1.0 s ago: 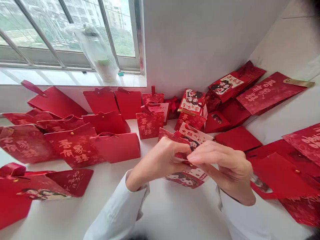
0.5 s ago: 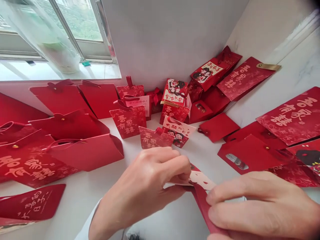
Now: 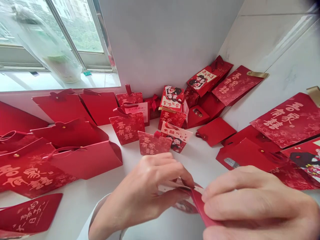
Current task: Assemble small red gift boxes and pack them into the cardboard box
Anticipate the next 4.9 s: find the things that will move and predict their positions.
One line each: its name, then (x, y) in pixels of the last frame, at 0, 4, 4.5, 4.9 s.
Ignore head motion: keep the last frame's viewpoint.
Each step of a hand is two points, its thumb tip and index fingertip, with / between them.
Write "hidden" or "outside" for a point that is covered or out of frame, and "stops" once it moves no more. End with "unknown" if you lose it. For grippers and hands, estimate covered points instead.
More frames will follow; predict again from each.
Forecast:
cream and red wedding couple gift box: (175, 137) (175, 137) (193, 140) (186, 183)
left hand: (187, 192)/(194, 196) (191, 170)/(203, 163) (161, 166)/(167, 163) (160, 149)/(167, 151)
right hand: (206, 222)/outside (197, 134)/(196, 126) (212, 129)/(208, 131) (203, 161)/(201, 167)

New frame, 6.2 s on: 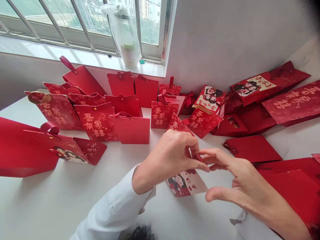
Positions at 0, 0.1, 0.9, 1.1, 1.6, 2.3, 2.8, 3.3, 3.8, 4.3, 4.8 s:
cream and red wedding couple gift box: (186, 180) (188, 175) (196, 173) (198, 177) (197, 175) (196, 174) (197, 173) (199, 173) (205, 177) (213, 181) (215, 185)
left hand: (213, 172)/(195, 163) (210, 164)/(196, 159) (190, 178)/(191, 186) (193, 182)/(190, 195) (194, 182)/(195, 195) (190, 183)/(197, 196) (197, 183)/(200, 190) (200, 184)/(203, 186) (200, 173)/(200, 175) (203, 173)/(202, 171) (208, 180)/(205, 176)
right hand: (200, 188)/(197, 158) (194, 172)/(195, 167) (215, 194)/(205, 198) (221, 198)/(211, 208) (223, 201)/(208, 201) (219, 200)/(205, 196) (218, 200)/(207, 191) (215, 183)/(212, 192) (210, 162)/(212, 171) (210, 160)/(210, 168) (209, 161)/(208, 169)

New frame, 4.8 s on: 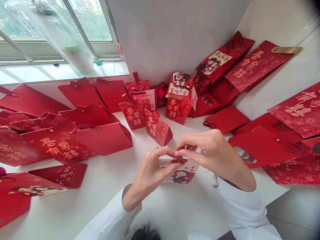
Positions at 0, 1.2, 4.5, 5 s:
cream and red wedding couple gift box: (181, 170) (173, 167) hidden hidden
left hand: (184, 165)/(182, 162) (174, 158)/(174, 159) unknown

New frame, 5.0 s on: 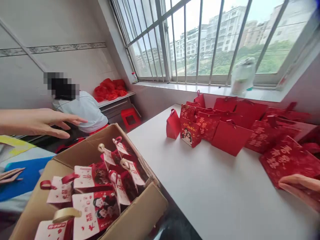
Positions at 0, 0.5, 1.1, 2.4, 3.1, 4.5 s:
red couple gift box with red ribbon: (190, 133) (190, 133) (190, 133) (275, 195) (283, 208) (280, 204)

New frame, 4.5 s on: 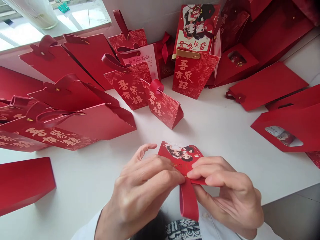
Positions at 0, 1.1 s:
red couple gift box with red ribbon: (181, 163) (182, 196)
left hand: (173, 175)/(184, 184) (187, 165)/(181, 170)
right hand: (197, 181)/(206, 188) (191, 173)/(206, 154)

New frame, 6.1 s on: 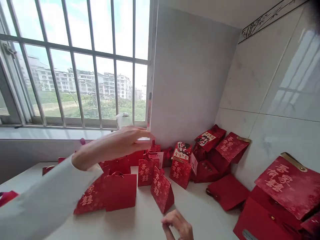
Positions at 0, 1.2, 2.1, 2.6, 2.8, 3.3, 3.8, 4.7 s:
red couple gift box with gold handle: (182, 151) (175, 146) (173, 138) (146, 176) (150, 200) (159, 204) (161, 203) (155, 204)
left hand: (157, 156)/(161, 150) (157, 187)/(165, 182) (160, 173)/(159, 150) unknown
right hand: (175, 211)/(172, 212) (178, 162)/(175, 155) (187, 131)/(189, 125) (171, 186)/(170, 181) (176, 204)/(179, 204) (178, 217)/(178, 213) (178, 209)/(173, 204) (171, 222)/(172, 201)

